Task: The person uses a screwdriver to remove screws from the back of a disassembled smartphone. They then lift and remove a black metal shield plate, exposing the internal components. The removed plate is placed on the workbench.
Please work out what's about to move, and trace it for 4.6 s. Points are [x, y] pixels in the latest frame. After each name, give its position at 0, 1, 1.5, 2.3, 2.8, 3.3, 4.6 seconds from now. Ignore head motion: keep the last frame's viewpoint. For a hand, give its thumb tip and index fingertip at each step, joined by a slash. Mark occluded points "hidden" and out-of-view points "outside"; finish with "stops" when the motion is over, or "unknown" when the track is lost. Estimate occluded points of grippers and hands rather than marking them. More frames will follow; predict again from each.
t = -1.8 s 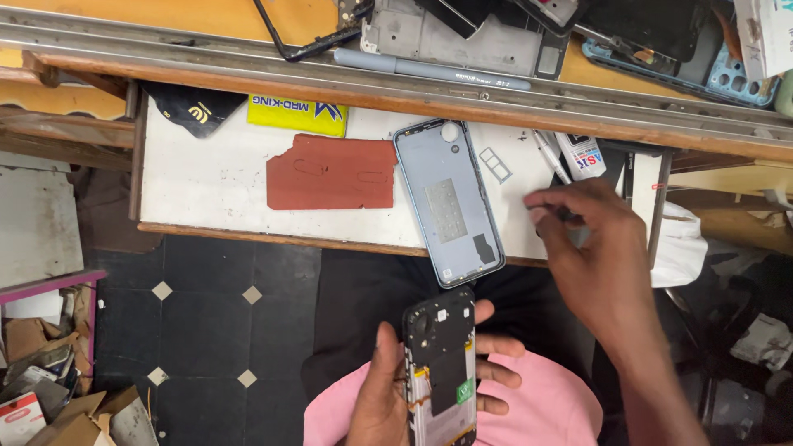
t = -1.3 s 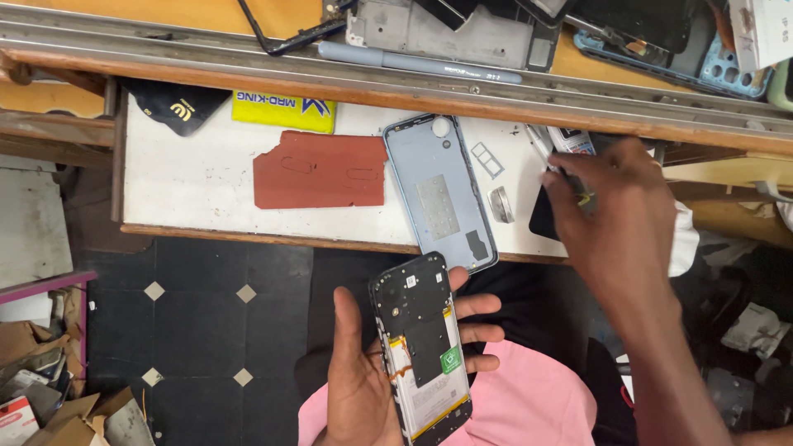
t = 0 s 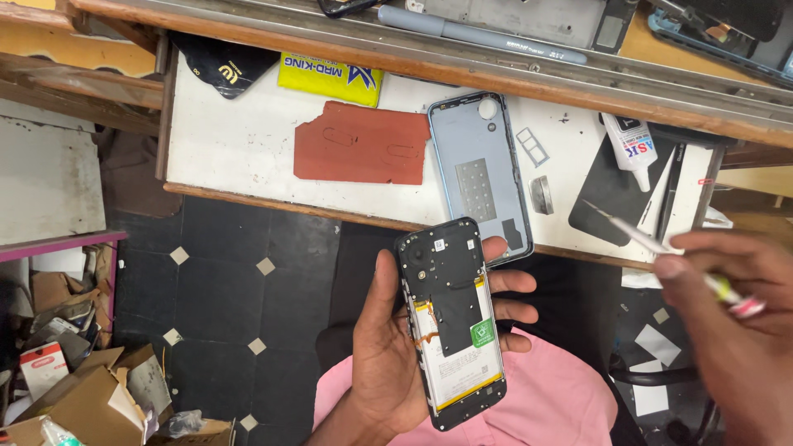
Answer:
opened smartphone with exposed battery: [452, 325] [443, 326] [443, 322] [441, 325] [445, 328] [444, 304] [396, 319]
silver screwdriver with pink cap: [669, 255] [646, 222] [681, 214] [665, 168] [622, 164] [549, 200] [571, 204]
yellow rubber band: [719, 290] [618, 207] [657, 202] [590, 175] [588, 128] [518, 148] [518, 148]
left hand: [377, 251]/[501, 244] [372, 254]/[491, 247] [375, 253]/[489, 243] [366, 256]/[486, 248] [371, 254]/[493, 249] [380, 238]/[484, 229] [342, 274]/[423, 251]
right hand: [666, 252]/[674, 241] [626, 216]/[669, 146] [644, 219]/[657, 166] [688, 173]/[718, 141] [643, 176]/[652, 170] [547, 220]/[556, 194] [528, 231]/[533, 215]

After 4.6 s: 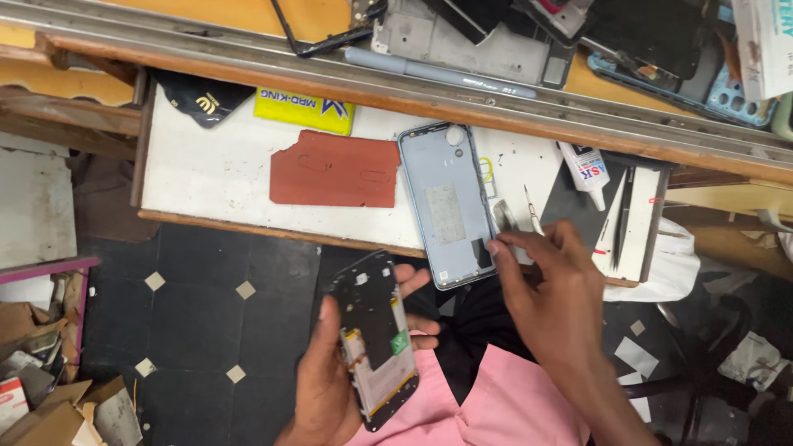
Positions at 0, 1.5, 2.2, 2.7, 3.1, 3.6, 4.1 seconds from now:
opened smartphone with exposed battery: [374, 339] [389, 348] [402, 346] [432, 335] [431, 345] [423, 342] [416, 341]
silver screwdriver with pink cap: [537, 223] hidden [601, 257] [605, 250] [579, 221] [574, 246] [667, 231]
light blue phone back cover: [449, 204] [449, 204] [449, 204] [449, 204] [469, 204] [475, 196] [475, 196]
small curved metal pry plate: [504, 218] hidden [576, 223] stops
yellow rubber band: [484, 170] [484, 170] [559, 211] [552, 165] stops
left hand: [319, 296]/[400, 271] [326, 301]/[411, 272] [343, 296]/[426, 273] [383, 268]/[469, 261] [383, 279]/[471, 274] [360, 275]/[466, 268] [352, 271]/[460, 263]
right hand: [500, 249]/[504, 234] [528, 208]/[534, 188] [570, 222]/[571, 198] [567, 232]/[575, 208] [526, 238]/[535, 228] [578, 260]/[583, 231] [647, 237]/[649, 227]

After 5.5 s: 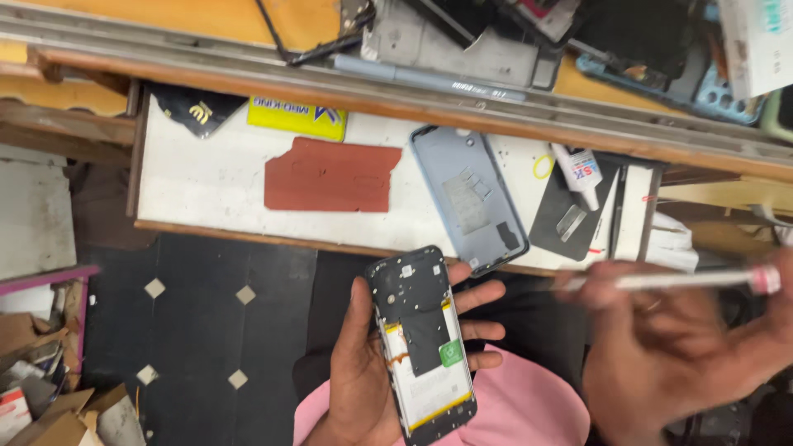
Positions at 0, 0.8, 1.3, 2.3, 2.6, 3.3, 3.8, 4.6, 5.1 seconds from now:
opened smartphone with exposed battery: [421, 347] [438, 350] [445, 350] [429, 346] [429, 343] [423, 339] [428, 324] [422, 326] [420, 327]
silver screwdriver with pink cap: [669, 282] [549, 320] [535, 286] [534, 291] [535, 291] [533, 278] [542, 269] [533, 271] [531, 265]
left hand: [351, 278]/[464, 266] [362, 301]/[464, 273] [375, 293]/[479, 274] [371, 288]/[467, 270] [368, 281]/[467, 263] [364, 274]/[463, 255] [368, 261]/[466, 242] [363, 262]/[461, 246] [361, 266]/[458, 249]
right hand: [603, 272]/[760, 255] [512, 322]/[638, 302] [521, 290]/[616, 250] [523, 303]/[555, 277] [522, 293]/[549, 259] [522, 293]/[553, 248] [537, 270]/[571, 239] [523, 277]/[555, 248] [518, 272]/[549, 224]

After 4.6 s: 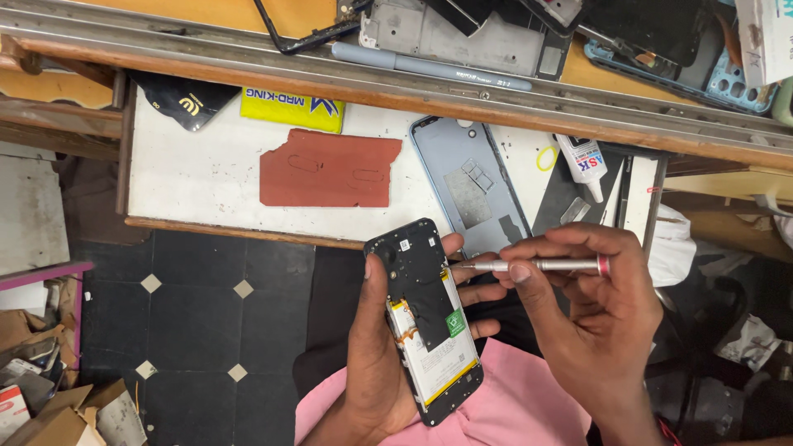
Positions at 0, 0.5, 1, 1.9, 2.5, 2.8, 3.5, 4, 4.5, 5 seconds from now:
opened smartphone with exposed battery: [424, 322] [422, 323] [423, 325] [422, 324] [424, 324] [426, 324] [428, 325] [433, 334] [441, 329] [444, 330]
silver screwdriver with pink cap: [535, 265] [534, 260] [535, 264] [543, 272] [540, 273] [539, 286] [509, 306] [509, 296] [526, 282] [535, 284]
left hand: [362, 258]/[462, 240] [361, 262]/[460, 243] [366, 262]/[463, 245] [362, 259]/[461, 245] [361, 258]/[463, 244] [364, 257]/[465, 247] [379, 266]/[465, 248] [381, 271]/[473, 272] [384, 259]/[481, 257] [388, 257]/[489, 256]
right hand: [525, 271]/[558, 241] [522, 266]/[554, 218] [530, 272]/[556, 230] [535, 274]/[571, 240] [533, 272]/[569, 240] [530, 285]/[569, 253] [497, 300]/[534, 298] [497, 310]/[518, 283] [520, 290]/[549, 254] [528, 292]/[559, 251]

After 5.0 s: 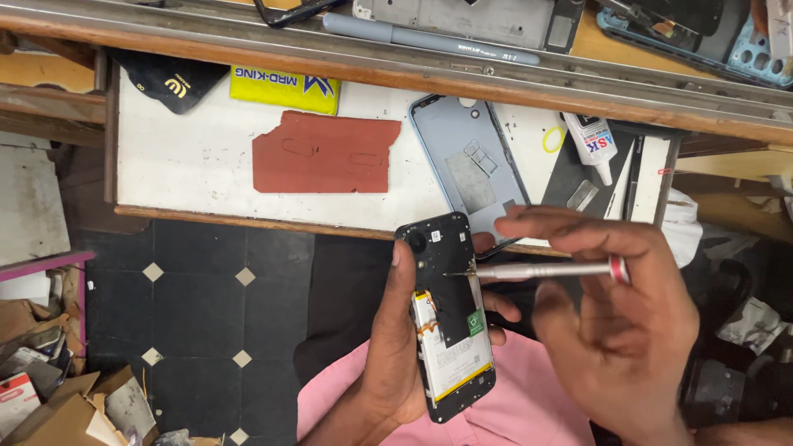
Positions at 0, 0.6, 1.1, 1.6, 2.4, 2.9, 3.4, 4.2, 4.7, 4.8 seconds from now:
opened smartphone with exposed battery: [446, 317] [442, 316] [442, 317] [443, 317] [457, 272] stops
silver screwdriver with pink cap: [540, 270] [569, 273] [556, 277] [561, 278] [577, 227] [575, 223] [572, 236] [573, 236] [589, 229] [582, 226]
left hand: [388, 244]/[492, 241] [383, 244]/[490, 241] [384, 245]/[489, 243] [382, 245]/[488, 243] [396, 203]/[494, 191] [397, 199]/[501, 193] [396, 199]/[502, 191] [393, 200]/[498, 194] stops
right hand: [533, 279]/[566, 236] [569, 266]/[613, 241] [560, 265]/[603, 243] [558, 265]/[607, 236] [573, 217]/[617, 205] [569, 209]/[612, 198] [572, 225]/[617, 208] [571, 227]/[615, 209] [579, 217]/[622, 203] [571, 215]/[612, 202]

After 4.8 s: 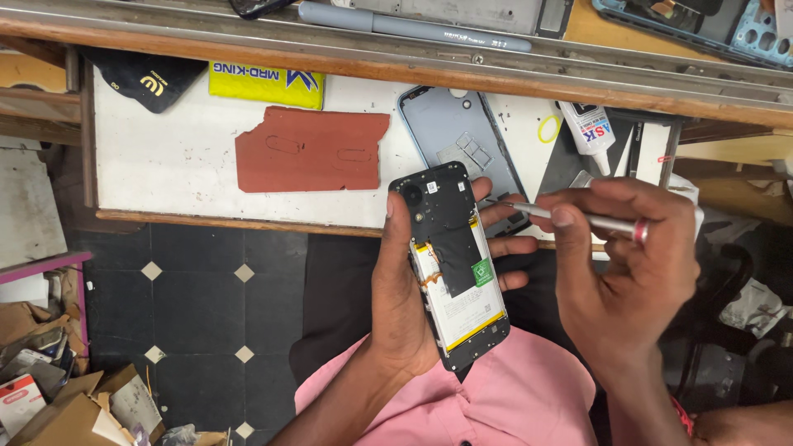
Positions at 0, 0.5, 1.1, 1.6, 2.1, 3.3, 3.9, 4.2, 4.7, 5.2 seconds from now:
opened smartphone with exposed battery: [449, 266] [449, 263] [459, 281] [459, 287] [462, 304] [451, 291] [451, 287] [451, 287] [472, 289] [486, 264]
silver screwdriver with pink cap: [580, 218] [594, 223] [609, 225] [613, 225] [604, 222] [575, 208] [583, 217] [579, 216] [579, 252] [576, 255]
left hand: [381, 198]/[492, 185] [384, 196]/[493, 186] [396, 210]/[517, 207] [405, 235]/[517, 217] [400, 241]/[522, 236] [393, 221]/[499, 219] [390, 215]/[498, 210] [389, 217]/[497, 211] [435, 263]/[518, 232] [474, 296]/[520, 275]
right hand: [568, 207]/[611, 192] [586, 206]/[638, 199] [602, 213]/[657, 206] [581, 212]/[646, 213] [576, 211]/[628, 182] [571, 197]/[623, 167] [578, 203]/[632, 181] [581, 205]/[629, 185] [525, 228]/[525, 211] [531, 234]/[528, 237]

